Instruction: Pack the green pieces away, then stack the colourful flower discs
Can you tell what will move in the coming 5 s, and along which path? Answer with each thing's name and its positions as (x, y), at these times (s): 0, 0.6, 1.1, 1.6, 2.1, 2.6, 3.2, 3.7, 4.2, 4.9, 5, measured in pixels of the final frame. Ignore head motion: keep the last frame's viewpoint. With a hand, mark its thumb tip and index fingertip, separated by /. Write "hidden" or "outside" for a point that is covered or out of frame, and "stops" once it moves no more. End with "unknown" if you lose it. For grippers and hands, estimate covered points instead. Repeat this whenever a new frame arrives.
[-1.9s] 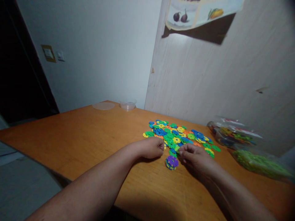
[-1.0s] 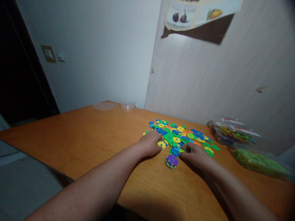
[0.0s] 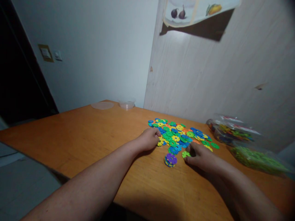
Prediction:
lime green flower disc: (186, 155) (177, 154) (172, 158) (170, 159) (170, 159) hidden hidden hidden hidden hidden hidden
yellow flower disc: (160, 142) (162, 141) (164, 142) (171, 150) (174, 156) (171, 158) (171, 158) (171, 158) (171, 158) hidden hidden
light blue flower disc: hidden hidden hidden hidden hidden (176, 149) (179, 149) (181, 148) (179, 149) (173, 157) (172, 158)
left hand: (156, 140)/(159, 140) (158, 140)/(161, 138) (161, 142)/(163, 139) (170, 147)/(169, 144) (169, 146)/(167, 143) unknown
right hand: (187, 158)/(190, 155) (180, 151)/(180, 152) (174, 152)/(176, 154) (172, 154)/(170, 149) (173, 160)/(172, 155) (180, 148)/(180, 148) (178, 148)/(181, 150) (180, 150)/(183, 149) (181, 144)/(186, 149) (174, 149)/(180, 153) (174, 147)/(177, 149)

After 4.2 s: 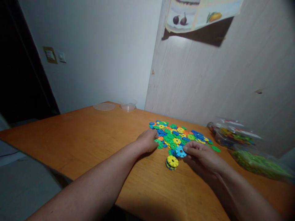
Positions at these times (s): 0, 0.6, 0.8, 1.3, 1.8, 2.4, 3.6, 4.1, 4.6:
light blue flower disc: (181, 152) (175, 160) (174, 161) (174, 161) hidden hidden hidden hidden hidden
green flower disc: (160, 145) (162, 144) (163, 145) (175, 153) (174, 160) stops
blue flower disc: hidden hidden hidden hidden hidden hidden (176, 151) (178, 152) (177, 157)
left hand: (157, 145)/(157, 141) (161, 142)/(161, 140) (163, 143)/(163, 141) (170, 146)/(169, 143) (162, 141)/(162, 141) (158, 143)/(158, 142) (163, 148)/(157, 142) (161, 147)/(158, 141) (163, 141)/(162, 140)
right hand: (183, 147)/(188, 152) (176, 152)/(181, 156) (176, 150)/(178, 152) (173, 158)/(172, 151) unknown

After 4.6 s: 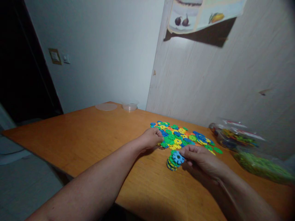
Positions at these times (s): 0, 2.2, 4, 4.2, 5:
green flower disc: (164, 144) (176, 159) hidden hidden hidden
green flower disc: hidden (187, 150) (174, 159) stops
left hand: (164, 142)/(163, 141) (167, 148)/(163, 147) (159, 153)/(162, 146) unknown
right hand: (180, 150)/(186, 159) (188, 147)/(188, 149) (185, 146)/(185, 148) (184, 145)/(186, 141) (182, 146)/(180, 145)

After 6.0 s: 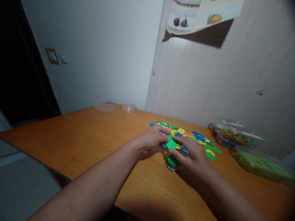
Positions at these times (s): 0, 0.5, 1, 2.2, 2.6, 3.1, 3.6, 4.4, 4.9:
green flower disc: (171, 144) (177, 158) (175, 160) hidden hidden hidden hidden hidden hidden
stack of colourful flower discs: (172, 164) (172, 164) (174, 163) (191, 157) (205, 157) (208, 157) (206, 160) stops
green flower disc: hidden hidden hidden hidden hidden hidden hidden (167, 141) (163, 147)
left hand: (171, 141)/(170, 136) (166, 149)/(168, 147) (170, 155)/(168, 157) (166, 152)/(165, 150) (166, 152)/(165, 150) (166, 152)/(165, 149) (166, 148)/(163, 147) (152, 137)/(152, 138) (156, 140)/(157, 140)
right hand: (171, 151)/(170, 140) (179, 161)/(175, 156) (174, 172)/(173, 152) (189, 164)/(189, 160) (203, 164)/(199, 159) (199, 159)/(200, 155) (201, 151)/(202, 150) (168, 145)/(167, 138) (166, 151)/(166, 146)

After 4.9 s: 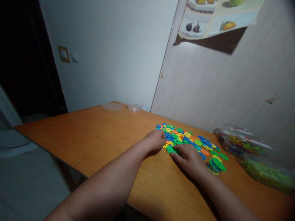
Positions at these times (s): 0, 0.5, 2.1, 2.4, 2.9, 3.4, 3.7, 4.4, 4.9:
green flower disc: (171, 149) (176, 154) (174, 163) (174, 163) hidden hidden hidden hidden hidden
green flower disc: hidden hidden (179, 153) (177, 158) (174, 162) stops
yellow flower disc: hidden hidden hidden hidden (175, 151) (176, 151) (176, 150) (178, 149) (176, 160)
left hand: (163, 142)/(164, 142) (164, 145)/(165, 146) (169, 156)/(169, 156) (165, 145)/(164, 146) (157, 140)/(158, 141) (157, 146)/(156, 143) (159, 149)/(158, 144) (157, 144)/(157, 142) (167, 145)/(165, 146)
right hand: (173, 154)/(173, 149) (177, 158)/(174, 151) (179, 155)/(183, 154) (178, 153)/(181, 156) (178, 152)/(181, 156) (175, 153)/(177, 151) (174, 153)/(178, 152) (180, 146)/(184, 150) (175, 154)/(180, 159)

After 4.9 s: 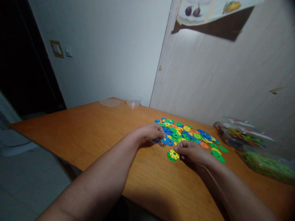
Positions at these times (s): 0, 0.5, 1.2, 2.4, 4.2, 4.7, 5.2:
blue flower disc: (161, 140) (175, 150) (175, 155) (173, 155) hidden hidden hidden
yellow flower disc: hidden hidden hidden hidden (156, 137) (157, 137) (164, 140)
left hand: (165, 139)/(164, 140) (171, 150)/(170, 149) (164, 158)/(166, 153) (154, 137)/(154, 135) unknown
right hand: (174, 148)/(179, 153) (176, 147)/(180, 150) (175, 152)/(178, 154) (181, 150)/(186, 151) (173, 156)/(172, 151) (174, 148)/(175, 145) (175, 145)/(174, 139)

